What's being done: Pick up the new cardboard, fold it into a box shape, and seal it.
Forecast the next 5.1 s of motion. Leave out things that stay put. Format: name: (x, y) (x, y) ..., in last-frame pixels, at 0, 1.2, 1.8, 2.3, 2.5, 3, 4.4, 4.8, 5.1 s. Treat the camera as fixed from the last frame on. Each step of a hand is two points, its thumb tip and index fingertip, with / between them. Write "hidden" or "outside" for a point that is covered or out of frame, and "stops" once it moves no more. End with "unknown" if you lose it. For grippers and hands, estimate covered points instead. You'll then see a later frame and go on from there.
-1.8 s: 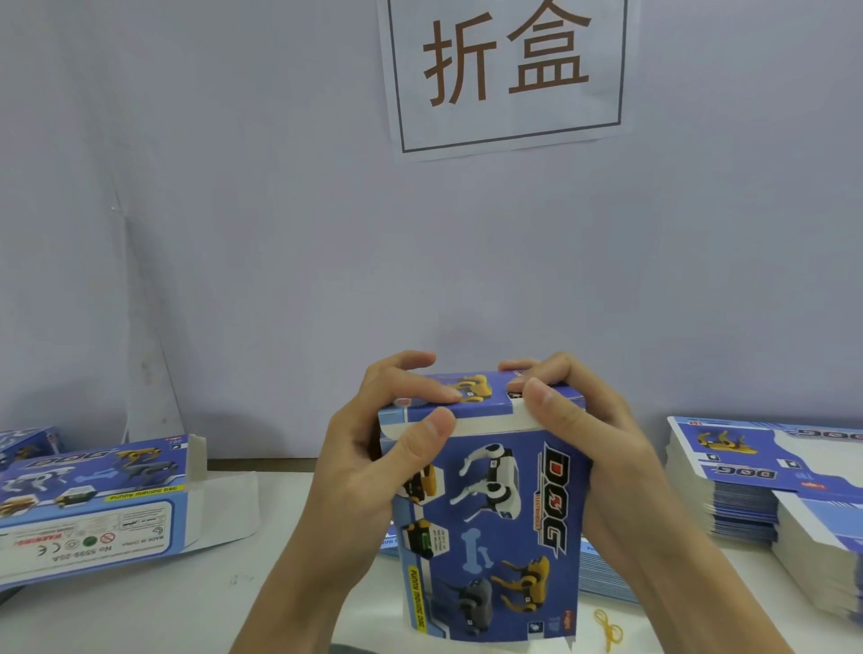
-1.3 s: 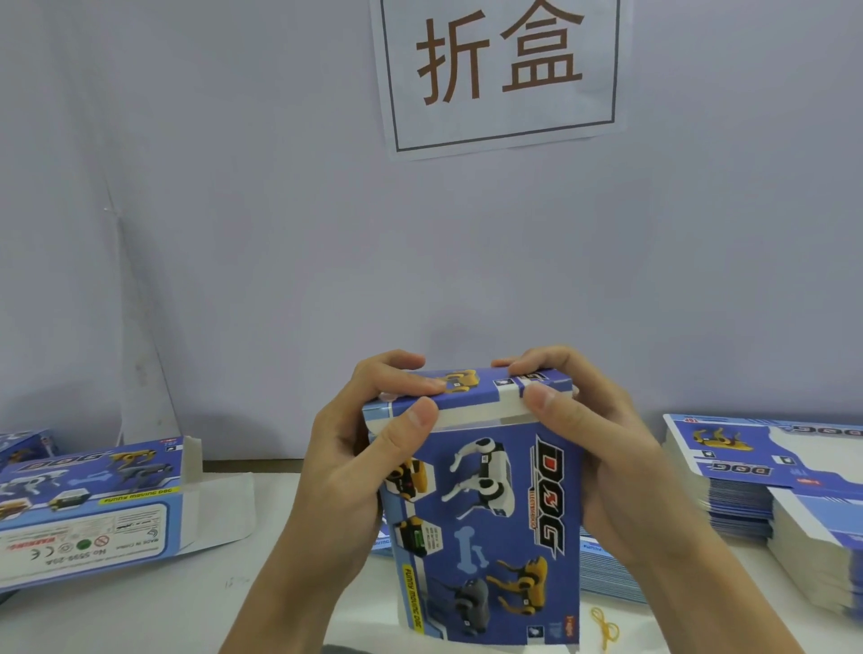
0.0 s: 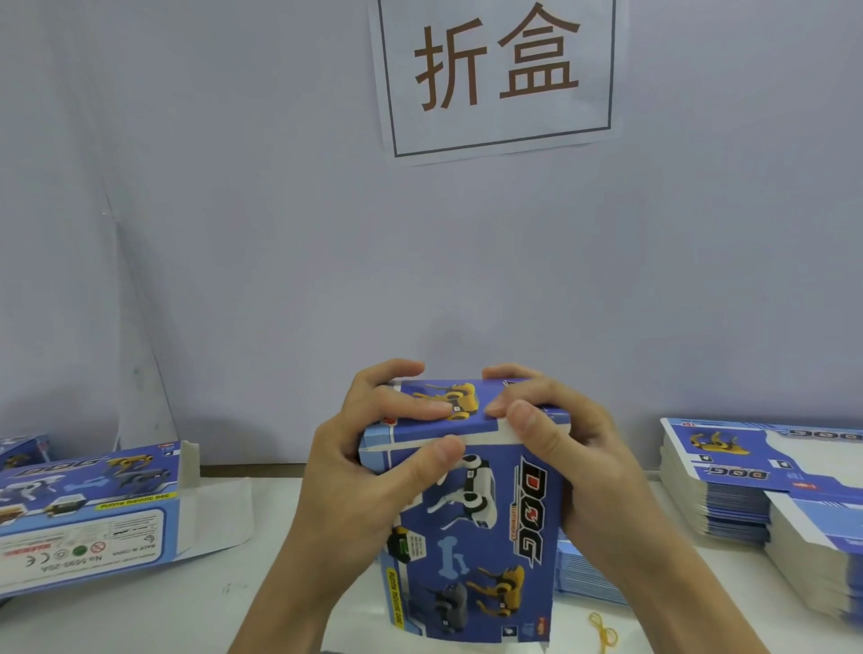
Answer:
blue DOG toy box: (469, 512) (467, 507) (463, 518) (468, 520) (460, 507) (454, 508) (450, 504) (448, 490) (459, 495)
left hand: (470, 446)/(453, 413) (424, 400)/(417, 424) (510, 420)/(522, 384) (501, 438)/(530, 392) (472, 408)/(500, 373) (471, 419)/(478, 356) (446, 407)/(471, 380) (434, 394)/(440, 363) (478, 426)/(448, 382)
right hand: (515, 406)/(487, 412) (484, 423)/(496, 362) (450, 472)/(470, 357) (459, 472)/(476, 333) (444, 494)/(486, 333) (441, 465)/(448, 377) (441, 490)/(453, 369) (453, 440)/(481, 344) (509, 390)/(498, 358)

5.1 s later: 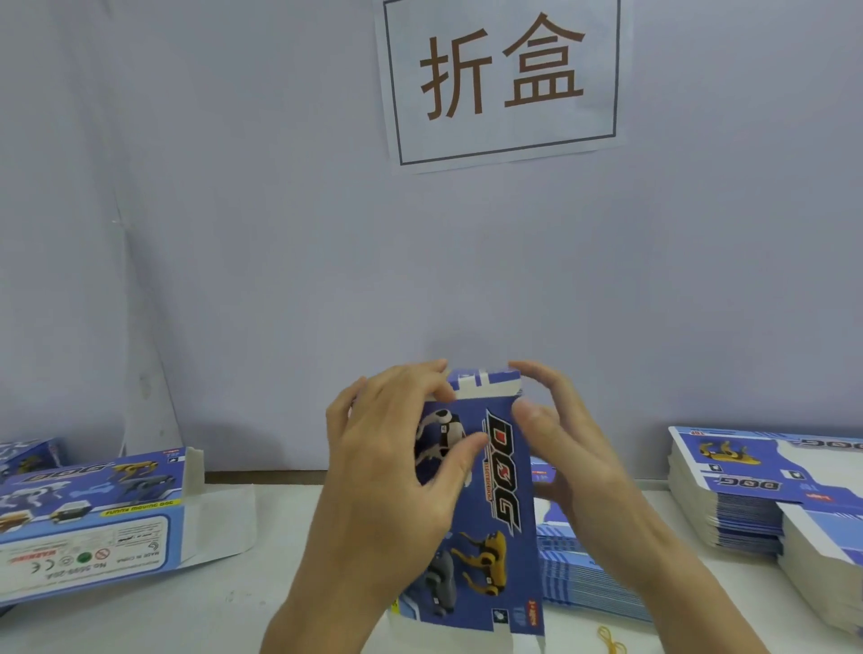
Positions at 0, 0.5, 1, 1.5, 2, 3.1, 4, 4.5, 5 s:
blue DOG toy box: (465, 506) (479, 509) (485, 507) (481, 503) (479, 500) (467, 510) (459, 507) (440, 464) (442, 375)
left hand: (485, 435)/(454, 390) (532, 445)/(488, 432) (523, 444)/(479, 432) (522, 448)/(485, 433) (529, 449)/(486, 428) (504, 426)/(483, 376) (487, 415)/(485, 376) (377, 379)/(360, 317) (328, 406)/(382, 398)
right hand: (516, 399)/(504, 366) (517, 411)/(503, 399) (532, 405)/(502, 409) (531, 416)/(498, 410) (529, 403)/(492, 384) (517, 480)/(458, 381) (461, 455)/(520, 311) (459, 425)/(487, 317) (515, 390)/(542, 357)

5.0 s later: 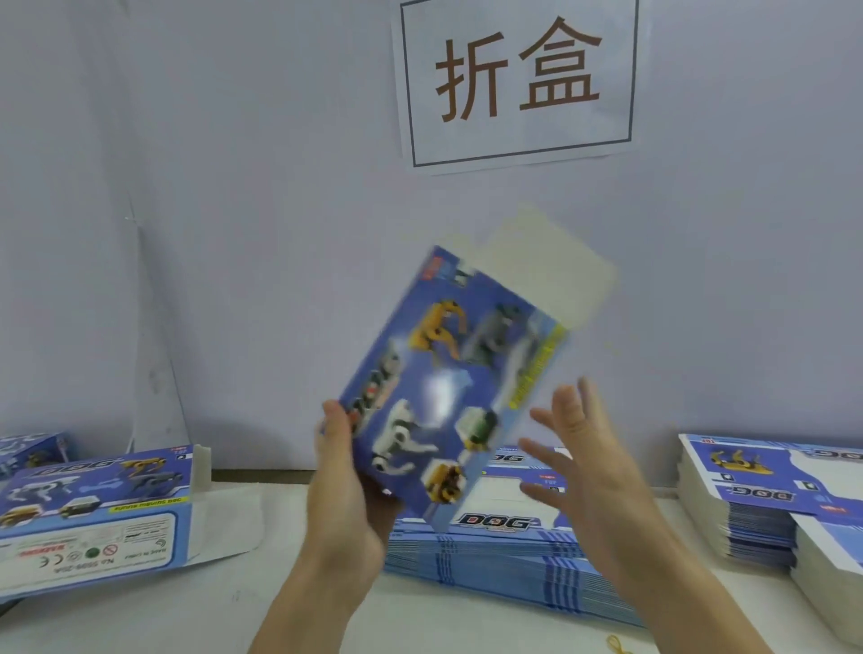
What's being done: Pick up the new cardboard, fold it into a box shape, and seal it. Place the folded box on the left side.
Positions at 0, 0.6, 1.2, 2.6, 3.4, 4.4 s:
blue DOG toy box: (452, 378) (483, 531) (486, 557) (518, 496) (34, 434) (34, 434)
blue DOG toy box: (492, 496) (492, 496) (492, 496) (492, 496) (492, 496) (523, 470)
left hand: (341, 406)/(393, 399) (410, 396)/(404, 372) (420, 452)/(422, 429) (496, 524)/(453, 430) (429, 505)/(414, 457) (489, 457)/(470, 420)
right hand: (533, 395)/(555, 361) (482, 500)/(505, 398) (521, 459)/(503, 453) (605, 412)/(605, 384) (620, 465)/(605, 442) (582, 452)/(555, 424)

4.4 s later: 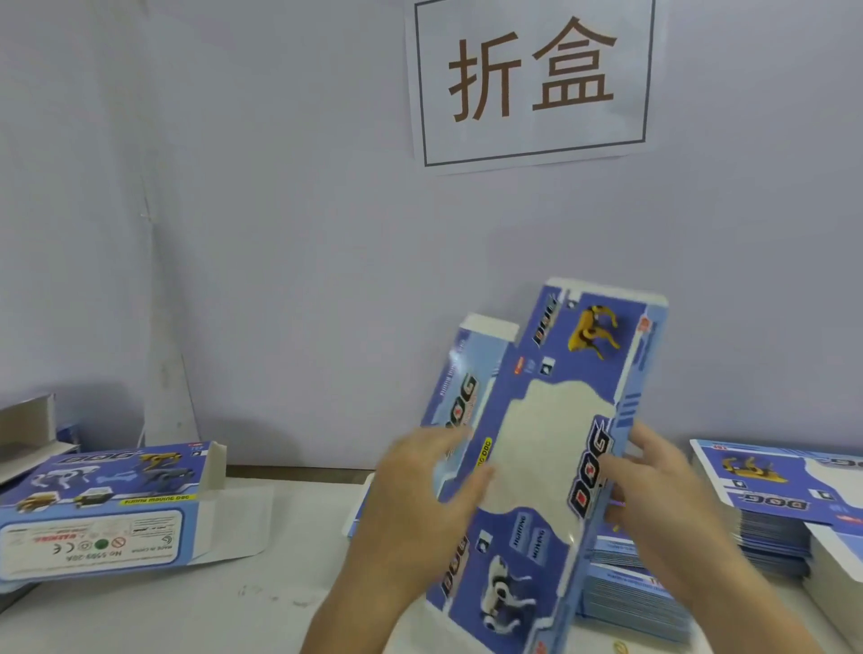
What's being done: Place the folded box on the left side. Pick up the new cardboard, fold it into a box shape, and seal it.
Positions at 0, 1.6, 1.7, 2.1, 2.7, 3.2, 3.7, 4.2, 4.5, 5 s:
blue DOG toy box: (533, 472) (600, 403) (599, 433) (517, 483) (524, 521) (523, 523) (530, 512) (518, 509) (522, 512) (530, 511)
right hand: (592, 456)/(565, 427) (563, 391)/(577, 349) (575, 420)/(569, 370) (521, 456)/(601, 315) (573, 386)/(527, 391) (597, 400)/(544, 392) (570, 435)/(535, 389) (549, 395)/(537, 399) (533, 388)/(541, 401) (550, 410)/(542, 407)

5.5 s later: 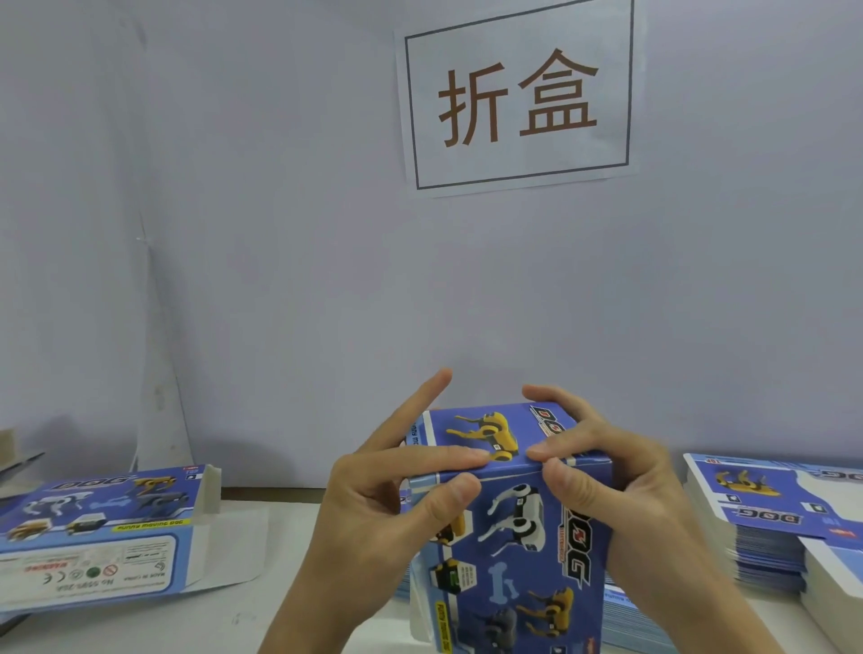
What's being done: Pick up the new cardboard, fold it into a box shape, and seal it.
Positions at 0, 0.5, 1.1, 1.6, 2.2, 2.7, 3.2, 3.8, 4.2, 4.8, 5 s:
blue DOG toy box: (512, 539) (481, 533) (467, 381) (479, 544) (502, 576) (498, 589) (498, 581) (237, 364) (106, 447) stops
blue DOG toy box: (630, 542) (630, 542) (630, 542) (630, 542) (630, 542) (630, 542) (630, 542) (630, 542) (494, 527) (507, 494) (511, 495)
left hand: (475, 473)/(484, 446) (407, 418)/(440, 420) (367, 420)/(370, 427) (450, 453)/(409, 386) (429, 464)/(444, 468) (436, 491)/(452, 486) (447, 486)/(451, 469) (318, 435)/(262, 410) (459, 552)/(455, 497) (439, 550)/(443, 541) (475, 531)/(460, 544)
right hand: (554, 473)/(532, 460) (559, 421)/(546, 390) (524, 414)/(547, 388) (503, 482)/(530, 388) (533, 472)/(527, 450) (511, 491)/(496, 480) (522, 478)/(513, 471) (709, 473)/(673, 449) (616, 487)/(597, 472) (539, 512)/(523, 549) (528, 483)/(512, 537)

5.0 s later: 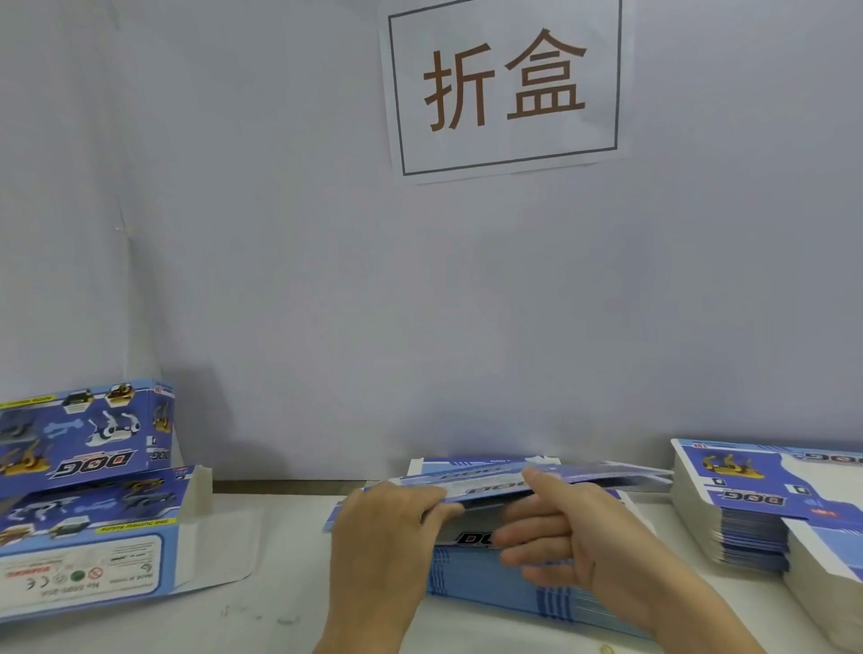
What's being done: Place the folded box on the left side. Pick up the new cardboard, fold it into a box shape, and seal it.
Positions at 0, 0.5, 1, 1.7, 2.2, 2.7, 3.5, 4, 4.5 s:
blue DOG toy box: (496, 481) (568, 461) (487, 412) (485, 447) (508, 398) (475, 444) (471, 511) (482, 543) (481, 534)
left hand: (463, 519)/(447, 532) (552, 502)/(533, 471) (413, 445)/(386, 407) (447, 433)/(432, 411) (514, 450)/(535, 393) (443, 398)/(375, 342) (436, 413)/(373, 339) (416, 402)/(416, 440) (360, 404)/(403, 415)
right hand: (516, 470)/(500, 523) (585, 493)/(585, 507) (537, 433)/(538, 390) (552, 413)/(562, 361) (521, 380)/(522, 339) (539, 413)/(528, 369) (484, 433)/(551, 319) (531, 404)/(517, 430) (558, 388)/(509, 410)

